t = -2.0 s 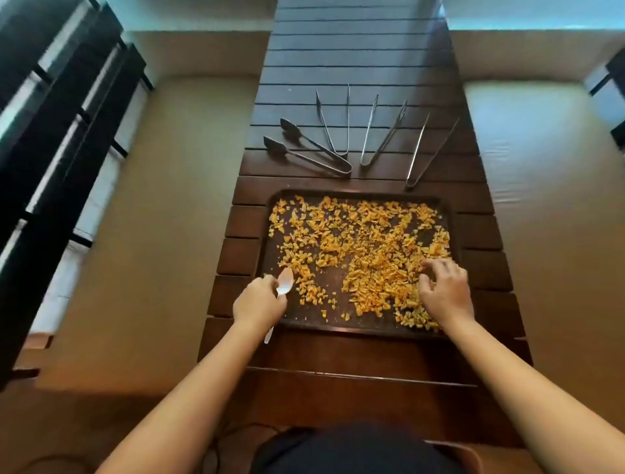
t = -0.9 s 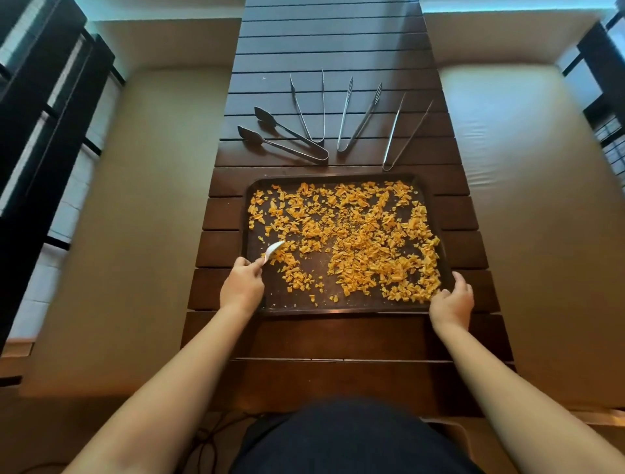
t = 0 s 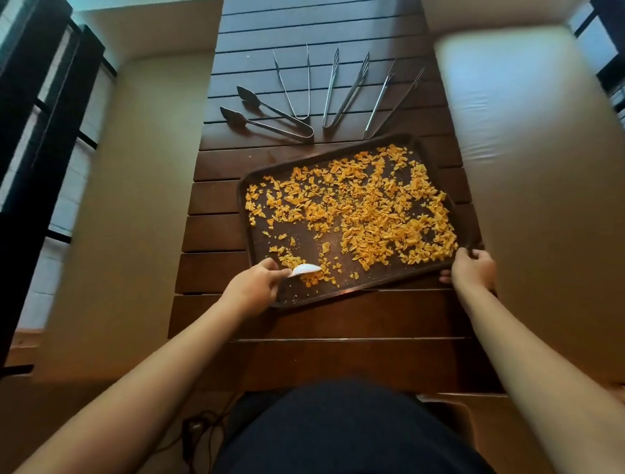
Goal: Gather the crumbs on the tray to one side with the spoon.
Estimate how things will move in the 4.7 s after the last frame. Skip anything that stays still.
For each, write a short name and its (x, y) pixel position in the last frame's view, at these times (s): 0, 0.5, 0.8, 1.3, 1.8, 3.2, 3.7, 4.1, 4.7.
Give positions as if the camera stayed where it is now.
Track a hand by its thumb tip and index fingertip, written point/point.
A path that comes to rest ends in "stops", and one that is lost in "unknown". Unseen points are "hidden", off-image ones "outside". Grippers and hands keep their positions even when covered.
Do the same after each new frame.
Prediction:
white plastic spoon: (301, 270) (311, 261) (301, 257) (322, 278) (321, 267) (300, 279) (310, 286) (304, 243) (317, 272)
left hand: (279, 277)/(292, 264) (287, 264)/(306, 256) (277, 257)/(298, 252) (298, 274)/(321, 271) (295, 261)/(317, 259) (276, 274)/(294, 275) (282, 276)/(306, 281) (281, 249)/(299, 241) (292, 269)/(312, 267)
right hand: (462, 250)/(468, 251) (386, 276)/(405, 276) (379, 278)/(397, 279) (377, 279)/(396, 281) (376, 278)/(391, 279) (384, 277)/(405, 272) (385, 277)/(400, 276) (387, 275)/(397, 275) (387, 275)/(394, 277)

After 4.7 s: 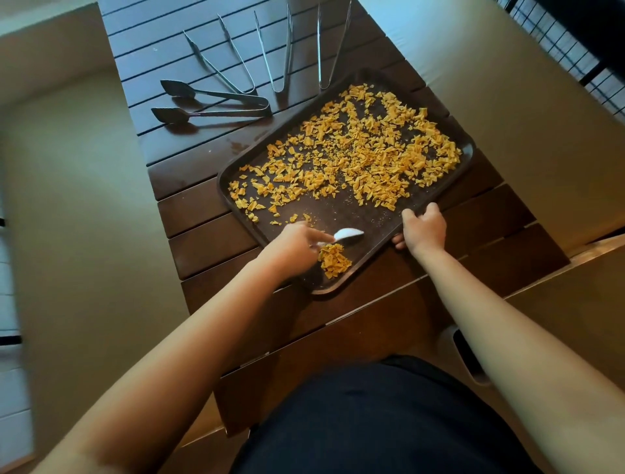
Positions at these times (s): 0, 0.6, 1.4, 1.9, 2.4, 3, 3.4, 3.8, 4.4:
white plastic spoon: (343, 235) (324, 242) (289, 214) (269, 212) (296, 243) (281, 221) (283, 200) (277, 189) (273, 206)
left hand: (316, 242)/(335, 233) (300, 248)/(315, 240) (273, 232)/(280, 215) (257, 231)/(262, 213) (275, 254)/(286, 241) (267, 243)/(274, 225) (271, 215)/(277, 207) (264, 205)/(270, 191) (260, 223)/(265, 204)

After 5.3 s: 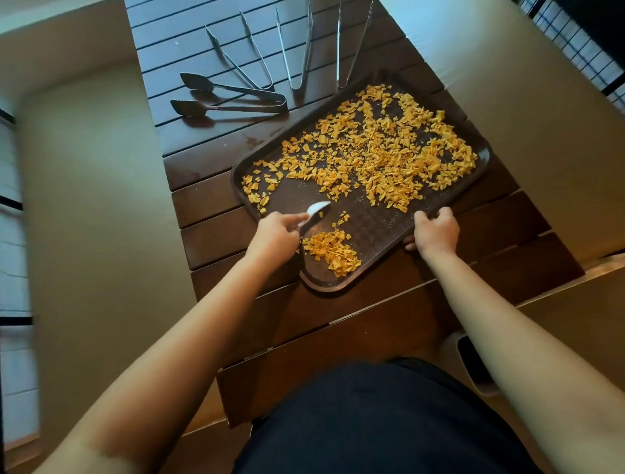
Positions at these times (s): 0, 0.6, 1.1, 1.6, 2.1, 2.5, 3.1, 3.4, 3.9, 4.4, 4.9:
white plastic spoon: (313, 209) (301, 176) (308, 177) (331, 222) (315, 200) (294, 174) (325, 176) (347, 217) (328, 180) (300, 204) (317, 246)
left hand: (296, 223)/(305, 210) (286, 191)/(294, 180) (293, 191)/(301, 183) (315, 226)/(321, 219) (296, 215)/(305, 205) (282, 189)/(286, 176) (311, 187)/(316, 177) (330, 224)/(337, 217) (314, 193)/(320, 185) (283, 214)/(291, 204) (297, 250)/(308, 246)
right hand: (422, 214)/(430, 210) (431, 206)/(468, 189) stops

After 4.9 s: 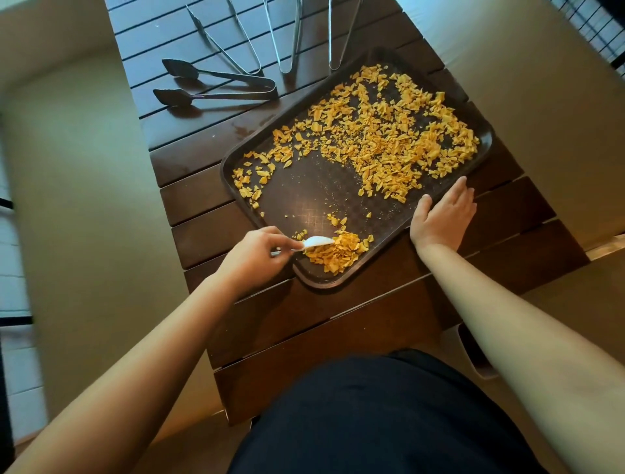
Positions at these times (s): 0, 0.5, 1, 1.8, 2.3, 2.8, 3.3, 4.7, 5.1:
white plastic spoon: (312, 241) (321, 247) (325, 228) (331, 230) (293, 233) (342, 236) (237, 170) (230, 173) (237, 179)
left hand: (292, 247)/(303, 242) (301, 252)/(313, 246) (305, 234)/(317, 227) (308, 236)/(320, 231) (277, 248)/(285, 238) (323, 240)/(334, 235) (228, 188)/(230, 175) (246, 202)/(230, 183) (254, 213)/(238, 192)

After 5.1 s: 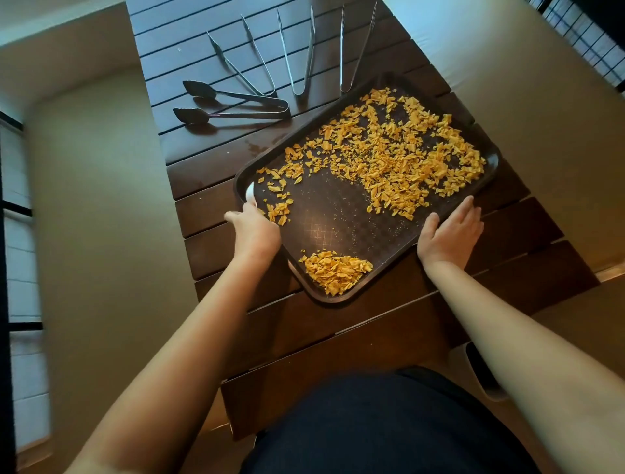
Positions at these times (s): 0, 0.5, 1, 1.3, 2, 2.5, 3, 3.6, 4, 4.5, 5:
white plastic spoon: (250, 194) (281, 210) (274, 211) (253, 198) (243, 183) (263, 217) (255, 206) (263, 217) (259, 199) (257, 174) (250, 179)
left hand: (265, 227)/(250, 207) (283, 241)/(279, 219) (282, 244)/(273, 223) (264, 229)/(253, 209) (232, 200)/(235, 186) (256, 220)/(248, 213) (248, 213)/(245, 205) (255, 218)/(254, 211) (247, 202)/(251, 199) (245, 187)/(253, 185) (238, 198)/(243, 192)

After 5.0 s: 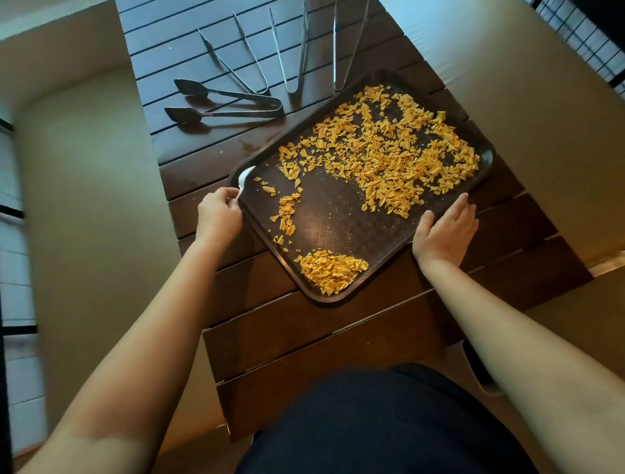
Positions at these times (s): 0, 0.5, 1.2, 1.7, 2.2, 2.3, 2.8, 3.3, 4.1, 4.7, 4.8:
white plastic spoon: (243, 179) (263, 197) (282, 183) (273, 199) (274, 211) (259, 211) (269, 213) (300, 207) (294, 239) (278, 233) (281, 234)
left hand: (231, 198)/(237, 191) (247, 213)/(253, 210) (266, 195)/(273, 192) (259, 215)/(265, 212) (258, 226)/(265, 222) (248, 227)/(253, 221) (259, 233)/(264, 224) (285, 220)/(291, 212) (277, 252)/(285, 251) (263, 252)/(270, 247) (266, 253)/(273, 248)

